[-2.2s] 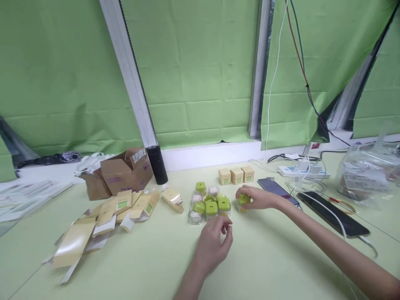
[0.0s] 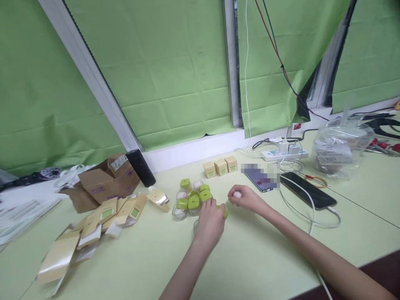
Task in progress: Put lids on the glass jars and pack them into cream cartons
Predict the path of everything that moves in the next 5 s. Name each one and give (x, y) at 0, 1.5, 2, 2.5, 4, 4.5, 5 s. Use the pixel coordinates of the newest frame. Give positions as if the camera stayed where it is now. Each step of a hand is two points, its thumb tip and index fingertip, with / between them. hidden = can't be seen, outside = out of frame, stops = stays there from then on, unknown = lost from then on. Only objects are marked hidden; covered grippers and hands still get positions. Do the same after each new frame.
green jar lid: (225, 213) (218, 206) (218, 208) (221, 210) (221, 210) (214, 206) (210, 214)
pale pink egg-shaped insert: (237, 195) (232, 211) (233, 210) hidden (233, 209) (229, 198) (217, 212)
left hand: (222, 216)/(225, 214) (212, 206)/(218, 210) (214, 206)/(221, 214) (218, 208)/(222, 217) (214, 209)/(216, 205) (206, 203)/(216, 210) (210, 205)/(224, 212)
right hand: (232, 199)/(230, 198) (222, 210)/(222, 213) (222, 209)/(221, 211) (224, 209)/(226, 215) (219, 220)/(217, 202) (226, 203)/(219, 192) (220, 219)/(212, 206)

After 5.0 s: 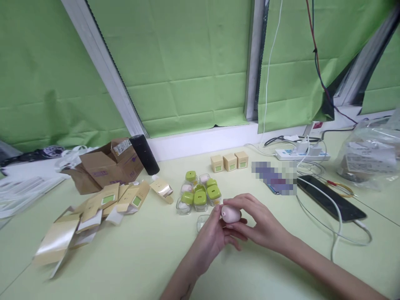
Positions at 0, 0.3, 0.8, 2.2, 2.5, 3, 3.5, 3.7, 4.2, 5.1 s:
green jar lid: (221, 215) (221, 218) (217, 219) (218, 221) (218, 212) (221, 217) (219, 215) (218, 215) (226, 211) (224, 226)
clear glass jar: (202, 223) (202, 223) (202, 223) (202, 223) (202, 223) (202, 223) (202, 223) (202, 223) (209, 228) (221, 235)
pale pink egg-shaped insert: (231, 214) (231, 218) (224, 220) (222, 222) (220, 220) (222, 223) (221, 220) (221, 221) (227, 221) hidden
left hand: (221, 205)/(237, 215) (216, 204)/(228, 217) (231, 219)/(228, 218) (231, 217)/(230, 222) (226, 216)/(225, 217) (233, 220)/(228, 222) (226, 213)/(227, 220) (226, 212)/(227, 221) (219, 217)/(208, 202) (229, 243)/(224, 222)
right hand: (233, 223)/(225, 207) (231, 227)/(219, 210) (228, 234)/(219, 215) (229, 232)/(221, 216) (233, 230)/(223, 215) (238, 227)/(233, 227) (234, 229)/(225, 214) (232, 229)/(224, 221) (229, 230)/(221, 204) (229, 240)/(218, 222)

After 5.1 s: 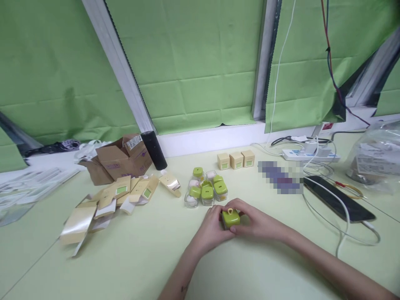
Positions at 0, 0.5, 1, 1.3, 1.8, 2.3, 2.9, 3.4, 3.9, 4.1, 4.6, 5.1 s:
green jar lid: (231, 218) (231, 220) (233, 210) (245, 183) hidden hidden hidden hidden hidden hidden hidden hidden
cream carton with green label: (171, 183) (171, 190) (179, 181) (237, 217) (236, 221) (225, 212) (220, 207) (223, 209) (229, 210) (229, 213) (230, 216) (229, 211)
small yellow loop handle: (231, 212) (229, 215) (233, 205) (250, 182) hidden hidden hidden hidden hidden hidden hidden hidden
left hand: (235, 234)/(230, 215) (179, 181)/(176, 174) (182, 188)/(171, 172) (233, 234)/(223, 198) (229, 216)/(228, 204) (220, 205)/(221, 194) (212, 203)/(214, 191) (221, 207)/(220, 194) (232, 225)/(223, 200) (231, 229)/(223, 206) (231, 226)/(228, 209) (231, 226)/(222, 210)
right hand: (236, 230)/(225, 214) (233, 232)/(226, 215) (232, 223)/(226, 204) (248, 186)/(238, 181) (239, 195)/(231, 200) (244, 246)/(232, 193) (235, 252)/(221, 224) (235, 230)/(225, 219) (238, 224)/(234, 197) (239, 213)/(236, 192) (237, 213)/(230, 201) (236, 212)/(227, 199)

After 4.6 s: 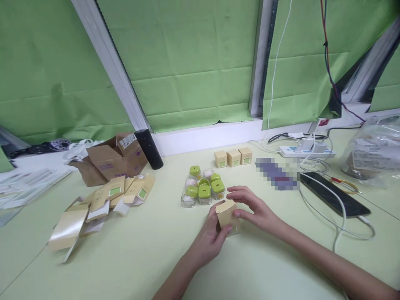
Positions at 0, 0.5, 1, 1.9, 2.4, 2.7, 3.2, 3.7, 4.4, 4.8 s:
cream carton with green label: (227, 216) (227, 211) (232, 219) (208, 164) stops
cream carton with green label: (139, 190) (139, 190) (139, 190) (139, 190) (146, 188) (151, 185) (219, 206) (222, 213) (226, 224) (238, 232)
green jar lid: (217, 186) (217, 186) (217, 186) (217, 186) (216, 187) (220, 188) (238, 186) (247, 191) (251, 199) (237, 192)
clear glass jar: (218, 195) (218, 195) (218, 195) (218, 195) (216, 196) (220, 198) (240, 198) stops
left hand: (229, 227)/(225, 209) (228, 226)/(219, 210) (234, 230)/(223, 206) (166, 189)/(164, 185) (146, 200)/(146, 194) (152, 192)/(138, 180) (219, 214)/(205, 193) (218, 216)/(211, 200) (218, 221)/(210, 202) (227, 208)/(221, 190)
right hand: (235, 213)/(228, 201) (234, 212)/(225, 199) (228, 204)/(226, 206) (200, 158)/(199, 154) (215, 195)/(205, 181) (222, 197)/(216, 185) (240, 193)/(235, 180) (247, 198)/(237, 185) (249, 183)/(249, 186) (240, 202)/(236, 186)

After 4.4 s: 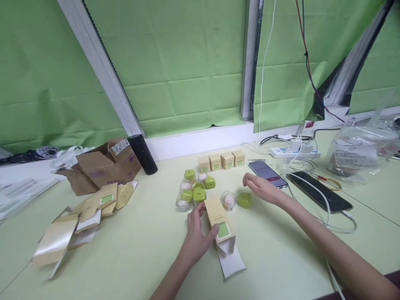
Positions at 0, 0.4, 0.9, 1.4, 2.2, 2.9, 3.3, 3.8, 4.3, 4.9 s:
cream carton with green label: (221, 226) (227, 232) stops
green jar lid: (244, 200) (230, 193) (202, 201) (220, 202) (228, 209) (225, 209) (229, 221) (238, 199) (245, 178) (240, 196)
small yellow loop handle: hidden hidden hidden (227, 199) hidden hidden (232, 218) hidden hidden hidden
left hand: (213, 223)/(206, 205) (221, 210)/(215, 192) (199, 194)/(206, 197) (213, 200)/(222, 197) (222, 207)/(226, 210) (226, 211)/(228, 212) (226, 221)/(226, 215) (213, 206)/(214, 202) (232, 193)/(229, 193) (236, 190)/(232, 189)
right hand: (243, 184)/(242, 188) (233, 203)/(229, 188) (236, 186)/(229, 185) (228, 206)/(224, 200) (229, 210)/(223, 213) (231, 212)/(220, 212) (229, 242)/(219, 204) (232, 210)/(232, 186) (239, 186)/(243, 173) (235, 207)/(230, 192)

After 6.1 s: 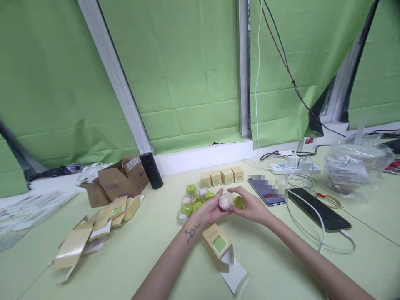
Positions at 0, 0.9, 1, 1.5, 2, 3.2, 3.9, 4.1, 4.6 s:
green jar lid: (239, 203) (240, 200) (238, 198) (223, 217) (224, 223) (230, 232) (227, 234) (227, 232) (224, 213)
clear glass jar: (227, 199) (224, 208) (224, 208) (224, 208) (224, 208) (224, 208) (224, 208) (224, 208) hidden
pale pink egg-shaped insert: (224, 203) (208, 201) (206, 205) (213, 213) (215, 219) (225, 229) (221, 231) (221, 229) (219, 218)
left hand: (226, 189)/(231, 194) (213, 195)/(214, 194) (208, 195)/(210, 196) (214, 212)/(211, 210) (220, 223)/(213, 217) (221, 218)/(225, 225) (222, 221)/(228, 220) (223, 220)/(228, 217) (213, 215)/(218, 209)
right hand: (233, 208)/(227, 193) (231, 204)/(232, 198) (232, 204)/(232, 194) (220, 228)/(213, 207) (225, 232)/(214, 211) (221, 245)/(224, 222) (216, 248)/(212, 225) (217, 245)/(214, 227) (221, 229)/(216, 207)

